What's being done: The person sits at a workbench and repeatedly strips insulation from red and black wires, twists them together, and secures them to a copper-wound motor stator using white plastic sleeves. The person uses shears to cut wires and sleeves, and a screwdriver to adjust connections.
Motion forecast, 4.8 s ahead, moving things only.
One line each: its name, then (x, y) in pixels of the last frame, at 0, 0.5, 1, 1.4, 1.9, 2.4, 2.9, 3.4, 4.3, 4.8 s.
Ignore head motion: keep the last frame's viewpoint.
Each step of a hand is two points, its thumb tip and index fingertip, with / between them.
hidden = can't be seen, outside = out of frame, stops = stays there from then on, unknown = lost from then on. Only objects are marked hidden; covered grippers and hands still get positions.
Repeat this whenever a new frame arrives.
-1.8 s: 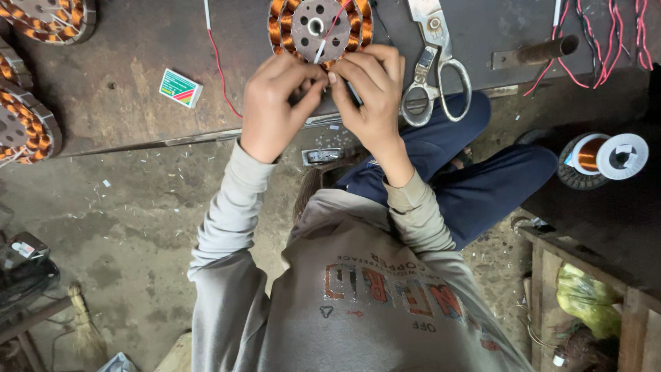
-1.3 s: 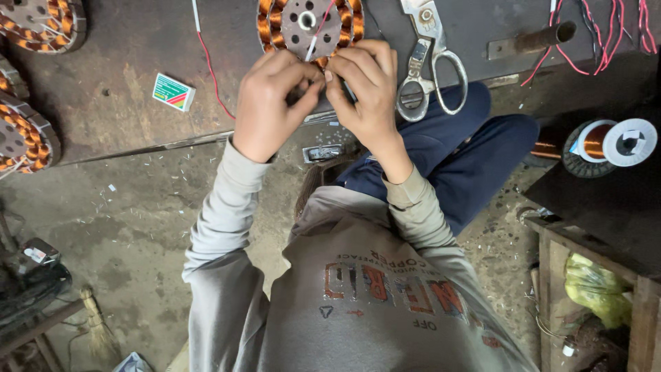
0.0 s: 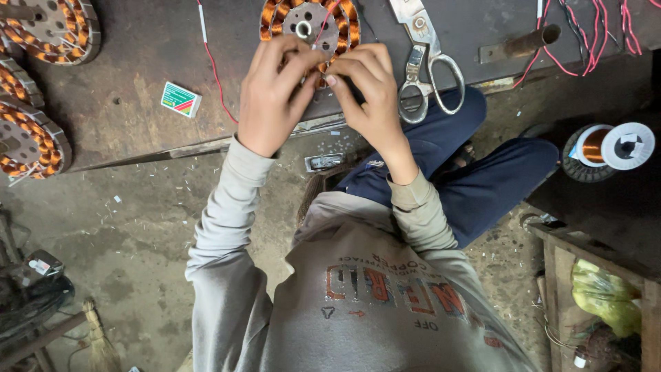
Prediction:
large metal shears: (424, 46) (424, 46) (424, 46) (424, 46) (432, 74) (423, 139) (355, 146) stops
black wire with white sleeve: hidden (344, 85) (353, 99) (367, 112) (371, 105) stops
left hand: (313, 77)/(315, 56) (322, 74)/(315, 67) (322, 68)/(310, 68) (312, 76)/(309, 74) (311, 73)/(310, 64) (304, 72)/(300, 69) (308, 71)/(306, 67) (310, 79)/(310, 76) (308, 81)/(305, 82) (307, 81)/(304, 82)
right hand: (330, 77)/(334, 70) (329, 79)/(334, 68) (333, 80)/(334, 68) (379, 120)/(388, 106) (419, 136)/(440, 120) (384, 190)/(391, 181) (353, 193)/(366, 185) (349, 191)/(367, 184) (350, 193)/(363, 189) (352, 190)/(375, 195)

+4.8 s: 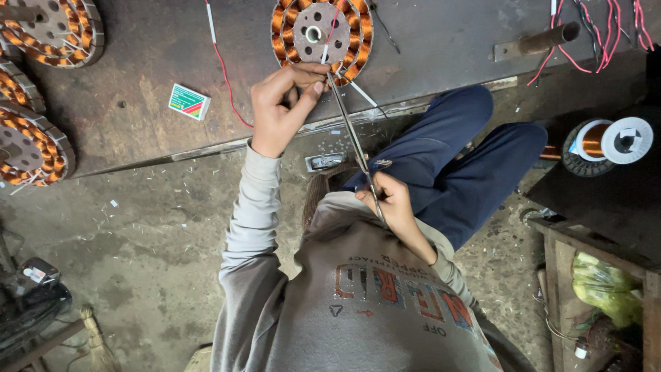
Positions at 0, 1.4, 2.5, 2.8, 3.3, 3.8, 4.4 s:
large metal shears: (358, 151) (457, 39) stops
black wire with white sleeve: (376, 105) (379, 93) (387, 77) (384, 76) (389, 76) (387, 69) (360, 74)
left hand: (316, 85)/(313, 86) (342, 77)/(337, 72) (350, 77)/(352, 68) (350, 71)/(350, 65) (347, 79)/(348, 58) (344, 76)/(348, 62) (340, 76)/(343, 58)
right hand: (358, 193)/(381, 197) (376, 95)/(383, 89) (375, 82)/(376, 73) (374, 81)/(376, 71) (367, 80)/(382, 67) (375, 77)/(384, 68) (365, 78)/(379, 80)

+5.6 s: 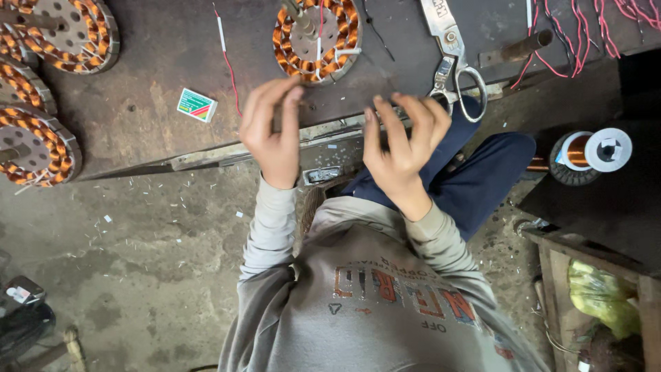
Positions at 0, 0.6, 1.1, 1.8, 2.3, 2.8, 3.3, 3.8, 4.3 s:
red wire with white sleeve: (228, 64) (228, 64) (228, 64) (329, 172) (376, 204) (371, 108) (351, 110) (358, 112) (361, 112)
left hand: (296, 91)/(292, 80) (324, 72)/(320, 55) (198, 44)/(191, 47) (309, 173)/(309, 168) (361, 186)/(358, 181) (306, 71)/(303, 64) (319, 95)/(313, 87) (322, 103)/(319, 93) (322, 109)/(323, 92)
right hand: (373, 114)/(378, 106) (355, 160)/(357, 157) (361, 165)/(364, 164) (358, 200)/(358, 186) (376, 188)/(370, 187) (346, 93)/(352, 90) (328, 90)/(332, 87) (335, 95)/(337, 92) (336, 96)/(336, 93)

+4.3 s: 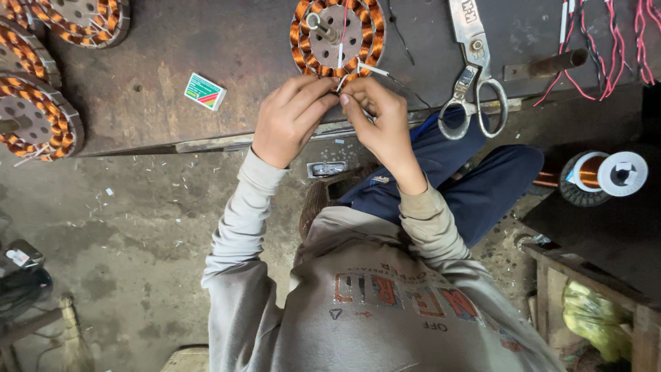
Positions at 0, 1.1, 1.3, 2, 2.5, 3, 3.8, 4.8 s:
red wire with white sleeve: (367, 114) (372, 105) (386, 138) (369, 138) (372, 141) (375, 134) (360, 137) (363, 140)
left hand: (328, 111)/(331, 94) (337, 101)/(331, 92) (336, 106)/(329, 98) (316, 99)/(306, 76) (310, 116)/(313, 98) (326, 101)/(330, 95) (306, 93)/(302, 85) (316, 106)/(312, 99)
right hand: (344, 98)/(345, 94) (347, 95)/(347, 83) (350, 98)/(343, 84) (330, 99)/(329, 95) (331, 101)/(330, 94) (333, 99)/(332, 93) (324, 104)/(323, 98) (324, 100)/(323, 92)

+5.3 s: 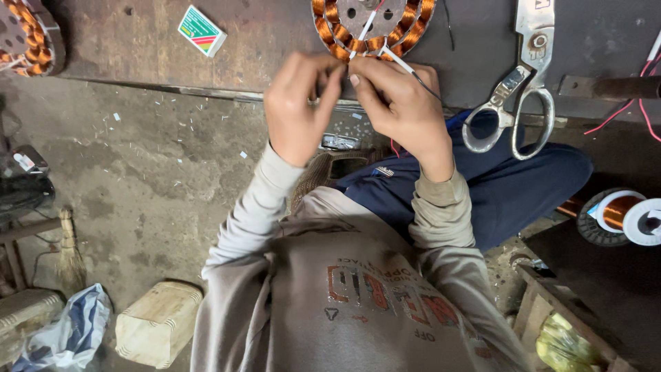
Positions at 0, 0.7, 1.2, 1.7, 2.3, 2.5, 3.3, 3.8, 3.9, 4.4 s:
large metal shears: (530, 64) (530, 64) (530, 64) (530, 64) (530, 64) (530, 64) (530, 64) (530, 64) (530, 64) (494, 106)
red wire with white sleeve: (387, 128) (391, 126) (395, 125) (396, 125) (399, 124) (399, 124) (397, 124) (381, 99) stops
left hand: (340, 74)/(336, 66) (351, 100)/(348, 89) (353, 95)/(349, 85) (351, 96)/(349, 84) (349, 82)/(345, 74) (345, 79)/(343, 71) (348, 83)/(344, 73) (344, 74)/(342, 70) stops
right hand: (354, 76)/(354, 68) (359, 77)/(356, 65) (362, 75)/(358, 59) (364, 76)/(360, 59) (367, 77)/(362, 62) (365, 77)/(361, 63) (362, 78)/(359, 66) (472, 146)/(485, 141) (522, 151)/(546, 145) (454, 148)/(469, 160)

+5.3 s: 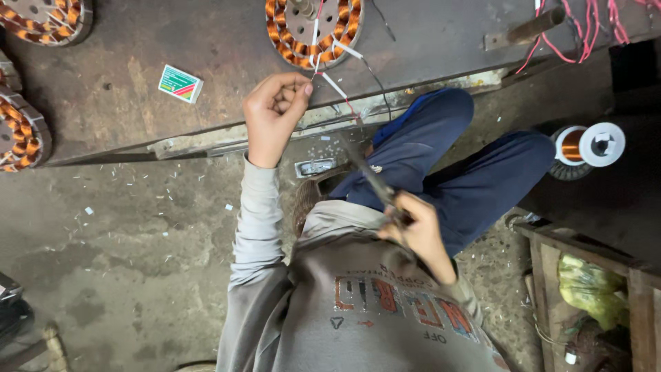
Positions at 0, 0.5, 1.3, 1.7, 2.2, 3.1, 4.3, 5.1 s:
large metal shears: (382, 191) (355, 156) (365, 151) (367, 154) (363, 157) (364, 157) (451, 37) (451, 37)
red wire with white sleeve: (343, 96) (341, 98) (344, 98) (342, 101) (346, 103) (345, 96) (345, 101) (338, 119)
left hand: (307, 90)/(304, 83) (305, 90)/(303, 83) (306, 91)/(304, 84) (315, 98)/(308, 80) (309, 94)/(308, 89) (297, 83)/(297, 77) (318, 79)/(327, 69) (316, 96)/(305, 91)
right hand: (386, 221)/(396, 216) (355, 196)/(380, 199) (359, 187)/(388, 184) (368, 193)/(395, 194) (358, 191)/(383, 192) (359, 191)/(386, 188) (349, 132)/(359, 118) (337, 113)/(342, 98)

